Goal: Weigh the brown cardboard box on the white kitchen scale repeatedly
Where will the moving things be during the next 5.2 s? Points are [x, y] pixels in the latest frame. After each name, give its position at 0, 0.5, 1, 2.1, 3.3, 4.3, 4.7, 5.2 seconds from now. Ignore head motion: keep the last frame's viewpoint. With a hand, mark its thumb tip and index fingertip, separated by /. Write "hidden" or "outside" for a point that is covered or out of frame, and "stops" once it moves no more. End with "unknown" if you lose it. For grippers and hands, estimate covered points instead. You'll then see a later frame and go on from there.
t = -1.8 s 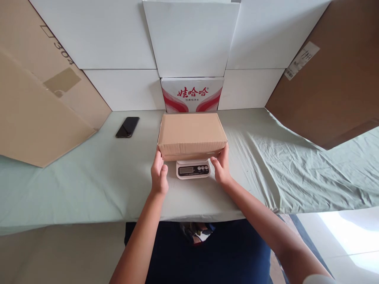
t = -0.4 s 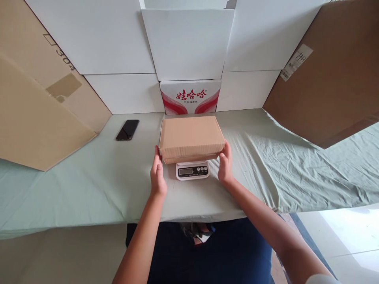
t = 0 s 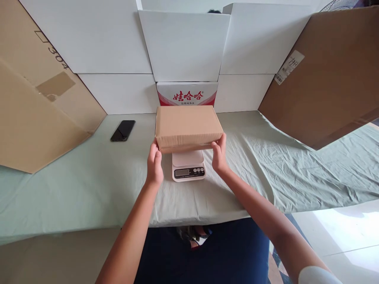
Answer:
small brown cardboard box: [189, 129] [185, 123] [186, 123] [186, 122] [185, 120] [187, 139] stops
right hand: [212, 141]/[213, 131] [203, 127]/[205, 122] [205, 128]/[207, 123] [205, 129]/[204, 122] [200, 131]/[204, 118] [209, 156]/[215, 139] [231, 147]/[238, 134] [227, 144]/[228, 137]

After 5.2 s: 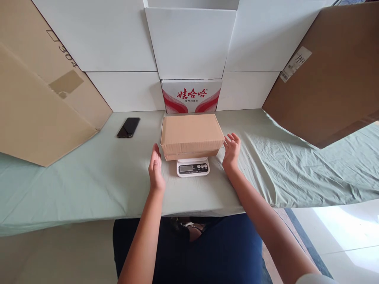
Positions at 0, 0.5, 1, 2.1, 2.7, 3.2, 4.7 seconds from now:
small brown cardboard box: [192, 137] [192, 137] [192, 137] [192, 137] [192, 137] [190, 113] [187, 120]
left hand: [155, 158]/[156, 144] [156, 154]/[158, 142] [158, 154]/[163, 141] [160, 157]/[164, 141] [162, 158]/[165, 144] [157, 125]/[166, 116] [158, 125]/[165, 120]
right hand: [231, 141]/[231, 135] [231, 140]/[228, 137] [229, 140]/[226, 137] [226, 145]/[225, 132] [217, 148]/[213, 139] [210, 125]/[211, 112] [209, 124]/[205, 117]

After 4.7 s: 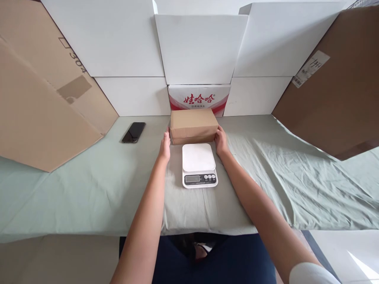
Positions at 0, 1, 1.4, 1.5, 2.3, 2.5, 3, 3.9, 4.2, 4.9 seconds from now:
small brown cardboard box: [194, 126] [197, 129] [197, 146] [197, 147] [201, 145] [200, 145] [201, 145] [201, 145] [201, 145] [198, 139]
left hand: [164, 132]/[171, 126] [164, 157]/[170, 138] [161, 178]/[166, 154] [161, 176]/[167, 153] [165, 168]/[172, 152] [166, 168]/[171, 152] [166, 168]/[172, 151] [139, 171]/[145, 152] [140, 170]/[147, 152] [159, 170]/[166, 148]
right hand: [216, 131]/[212, 124] [217, 151]/[226, 130] [221, 166]/[225, 146] [221, 165]/[224, 146] [223, 162]/[226, 146] [223, 162]/[225, 146] [222, 162]/[225, 147] [252, 154]/[246, 144] [248, 153]/[240, 144] [232, 149]/[224, 137]

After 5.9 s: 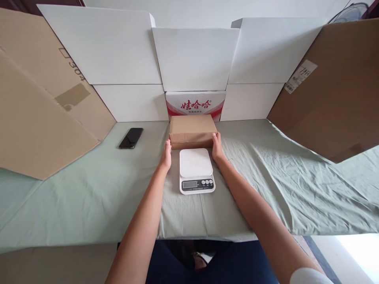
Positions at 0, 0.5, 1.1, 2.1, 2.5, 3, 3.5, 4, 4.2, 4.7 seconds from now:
small brown cardboard box: [192, 131] [194, 132] [194, 132] [198, 147] [198, 150] stops
left hand: [165, 140]/[172, 134] [160, 139]/[165, 133] [161, 139]/[168, 133] [164, 184]/[167, 160] [164, 180]/[166, 160] [169, 179]/[167, 159] [148, 180]/[143, 161] [163, 175]/[154, 159] [168, 176]/[159, 158] [175, 175]/[166, 158]
right hand: [215, 134]/[211, 133] [222, 133]/[222, 129] [219, 134]/[218, 130] [219, 167]/[223, 151] [218, 168]/[221, 153] [219, 167]/[221, 152] [234, 160]/[237, 146] [232, 160]/[232, 146] [232, 161]/[232, 146] [220, 166]/[221, 152]

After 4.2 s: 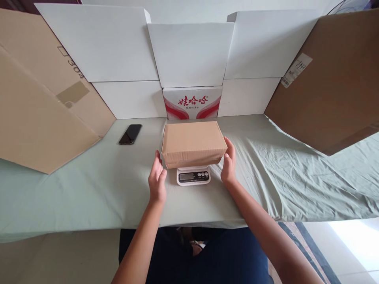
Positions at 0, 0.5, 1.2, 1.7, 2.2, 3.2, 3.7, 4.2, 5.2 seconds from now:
small brown cardboard box: [194, 144] [192, 145] [188, 124] [189, 127] [189, 127] [193, 138] [195, 144] stops
left hand: [164, 168]/[157, 152] [171, 167]/[163, 152] [172, 143]/[173, 130] [168, 148]/[164, 131] [168, 142]/[163, 132] [172, 167]/[167, 147] [157, 168]/[166, 154] [131, 167]/[147, 152] [149, 165]/[160, 152]
right hand: [226, 154]/[226, 140] [214, 159]/[215, 145] [205, 131]/[208, 118] [208, 136]/[212, 126] [207, 136]/[208, 127] [211, 152]/[217, 140] [215, 160]/[219, 147] [229, 152]/[231, 143] [227, 150]/[228, 141]

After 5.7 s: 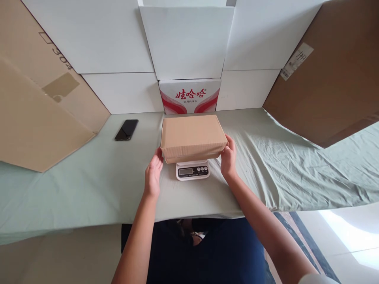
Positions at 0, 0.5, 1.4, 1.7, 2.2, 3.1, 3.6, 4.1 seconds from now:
small brown cardboard box: [193, 139] [193, 138] [189, 122] [188, 122] [188, 122] [188, 120] [192, 137] [192, 138]
left hand: [151, 162]/[161, 148] [159, 164]/[165, 151] [162, 130]/[165, 127] [142, 130]/[147, 126] [147, 130]/[151, 125] [163, 150]/[159, 132] [165, 169]/[162, 150] [149, 166]/[143, 149]

